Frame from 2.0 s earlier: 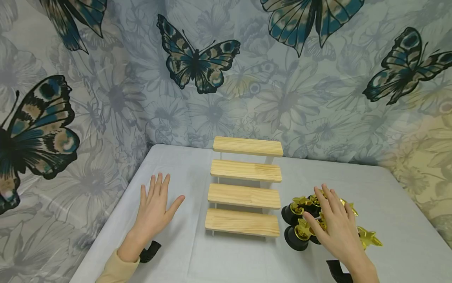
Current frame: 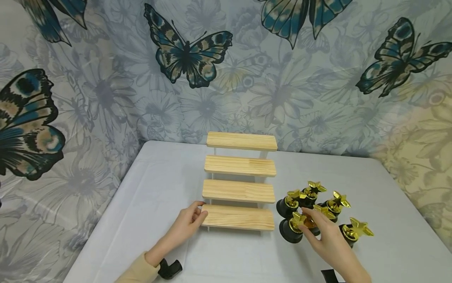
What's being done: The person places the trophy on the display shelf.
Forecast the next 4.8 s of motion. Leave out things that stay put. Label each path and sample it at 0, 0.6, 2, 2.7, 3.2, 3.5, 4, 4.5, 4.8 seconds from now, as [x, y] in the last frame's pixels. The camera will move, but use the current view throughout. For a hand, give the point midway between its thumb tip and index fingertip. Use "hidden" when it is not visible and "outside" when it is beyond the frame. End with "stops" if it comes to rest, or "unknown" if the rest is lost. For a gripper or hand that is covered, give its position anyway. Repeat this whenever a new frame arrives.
gold star trophy with black base: [293, 227] [293, 227] [283, 169] [253, 149] [234, 136] [228, 131] [221, 128] stops
right hand: [306, 220] [306, 220] [297, 156] [263, 133] [241, 119] [236, 114] [227, 111] [224, 111] [223, 111]

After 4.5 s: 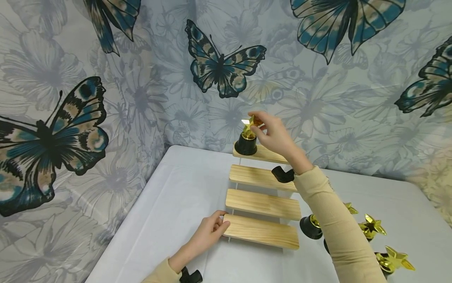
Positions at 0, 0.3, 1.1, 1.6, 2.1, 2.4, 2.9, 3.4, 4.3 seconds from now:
right hand: [255, 121] [254, 121] [261, 117] [302, 133] [336, 168] [351, 190] [362, 221] [361, 232] [359, 234]

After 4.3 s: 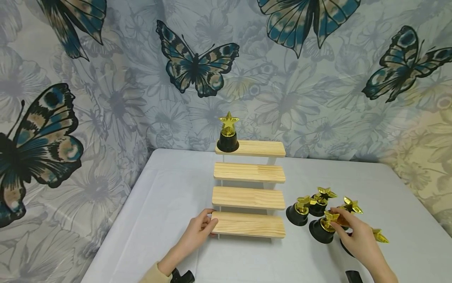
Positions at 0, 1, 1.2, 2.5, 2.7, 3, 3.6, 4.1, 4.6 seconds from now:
gold star trophy with black base: [325, 226] [325, 222] [326, 216] [296, 154] [286, 147] [275, 140] [263, 138] [256, 136] [253, 136]
right hand: [337, 217] [340, 212] [342, 207] [313, 138] [301, 131] [288, 124] [273, 121] [266, 120] [260, 120]

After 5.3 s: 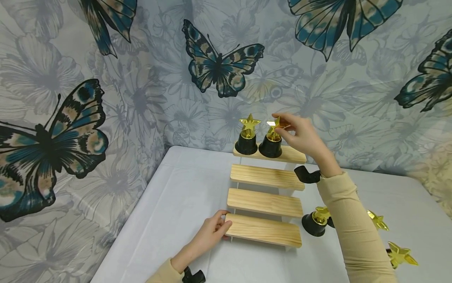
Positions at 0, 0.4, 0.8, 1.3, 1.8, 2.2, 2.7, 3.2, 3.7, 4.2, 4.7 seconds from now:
gold star trophy with black base: [317, 221] [317, 221] [317, 221] [317, 221] [317, 221] [317, 221] [317, 221] [319, 221] [319, 221] [320, 220] [326, 207]
right hand: [280, 123] [282, 121] [296, 119] [318, 134] [326, 163] [329, 187] [332, 205] [333, 211] [332, 212] [335, 210] [343, 197]

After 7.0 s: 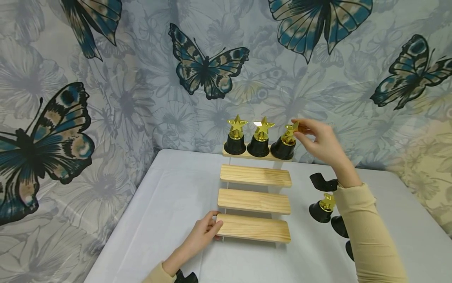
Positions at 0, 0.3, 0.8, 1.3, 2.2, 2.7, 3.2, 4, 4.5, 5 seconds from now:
gold star trophy with black base: [352, 251] [352, 251] [352, 251] [352, 251] [352, 251] [352, 251] [352, 251] [352, 251] [382, 252] [380, 251]
right hand: [299, 128] [297, 127] [295, 126] [296, 125] [323, 149] [337, 182] [357, 206] [386, 228] [385, 237] [386, 239]

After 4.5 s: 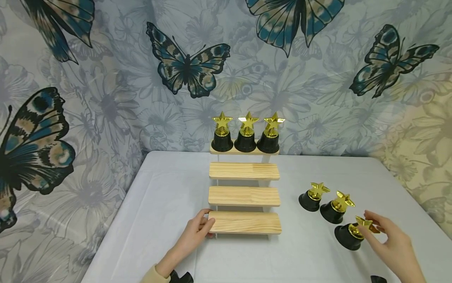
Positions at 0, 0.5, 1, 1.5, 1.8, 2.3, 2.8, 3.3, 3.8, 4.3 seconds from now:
gold star trophy with black base: [354, 233] [353, 233] [353, 233] [360, 229] [373, 221] [374, 195] [332, 176] [302, 166] [274, 164] [251, 165]
right hand: [368, 220] [369, 222] [370, 223] [379, 219] [395, 210] [398, 181] [351, 163] [318, 152] [289, 150] [262, 151]

